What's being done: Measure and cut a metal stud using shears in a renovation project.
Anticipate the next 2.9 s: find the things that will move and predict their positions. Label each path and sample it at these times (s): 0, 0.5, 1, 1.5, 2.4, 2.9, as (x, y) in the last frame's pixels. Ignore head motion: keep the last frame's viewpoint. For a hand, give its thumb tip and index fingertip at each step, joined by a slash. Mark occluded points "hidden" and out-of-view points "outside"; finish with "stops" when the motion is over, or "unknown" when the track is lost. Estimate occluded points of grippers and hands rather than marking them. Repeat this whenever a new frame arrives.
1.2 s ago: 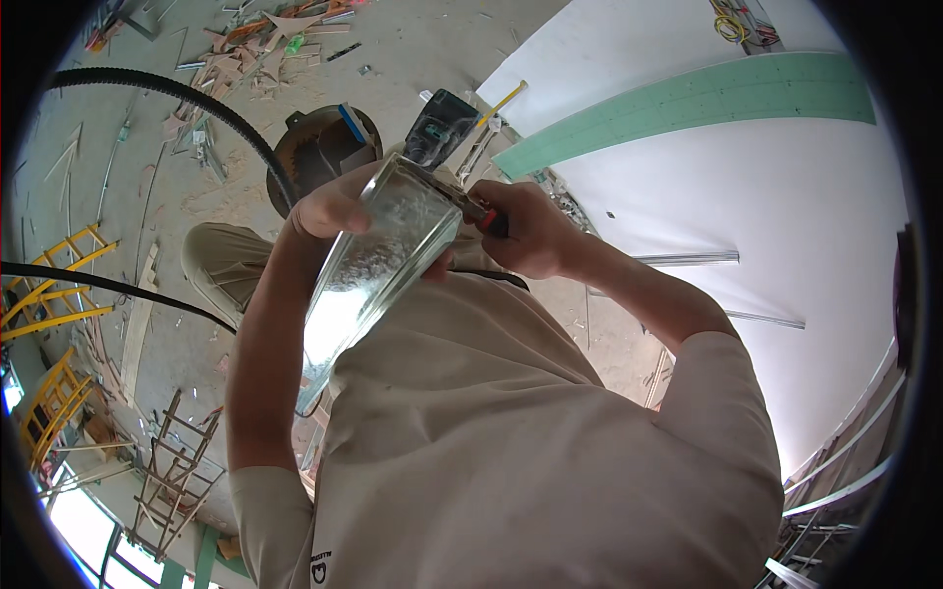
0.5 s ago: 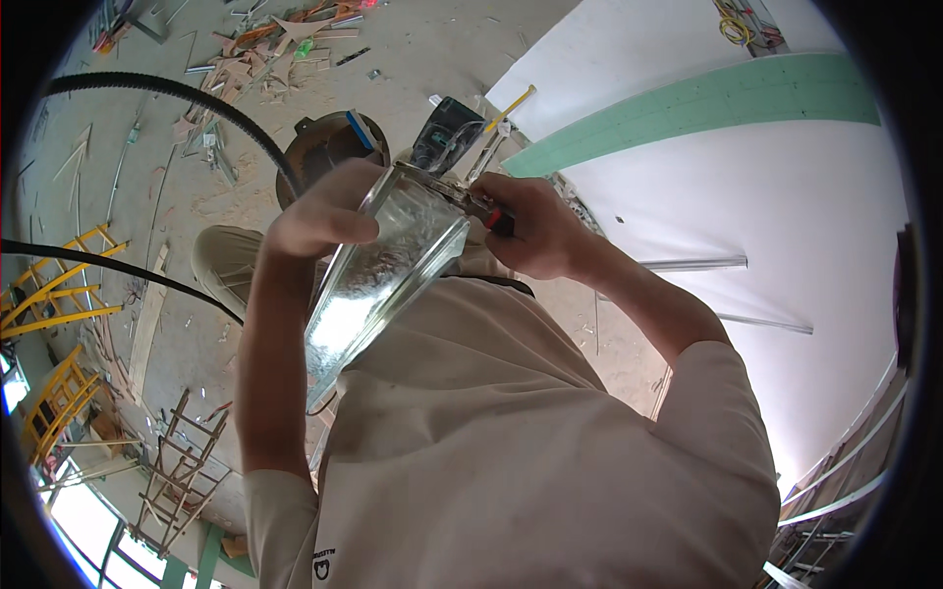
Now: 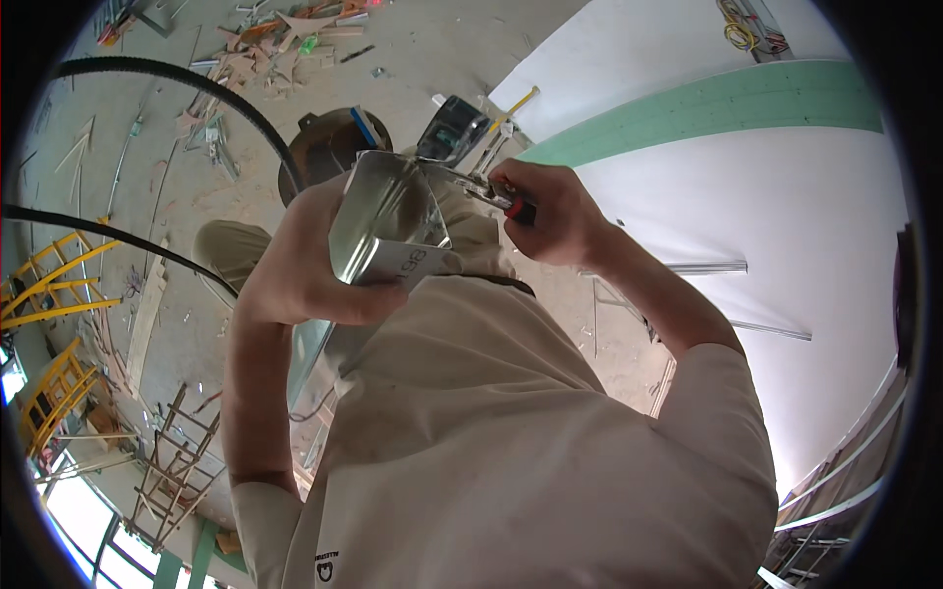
silver metal stud: (368, 268) (401, 255) (405, 249) (403, 257) (367, 306) (320, 181)
metal shears with red and black handles: (494, 194) (529, 198) (527, 199) (517, 190) (509, 97) (445, 194)
left hand: (390, 297)/(403, 214) (419, 247)/(463, 193) (413, 250)/(460, 210) (407, 262)/(473, 214) (309, 327)/(443, 273) (431, 145)/(286, 83)
right hand: (522, 211)/(499, 196) (564, 233)/(541, 215) (564, 231)/(544, 218) (556, 221)/(532, 204) (531, 148)/(514, 127) (394, 290)/(388, 208)

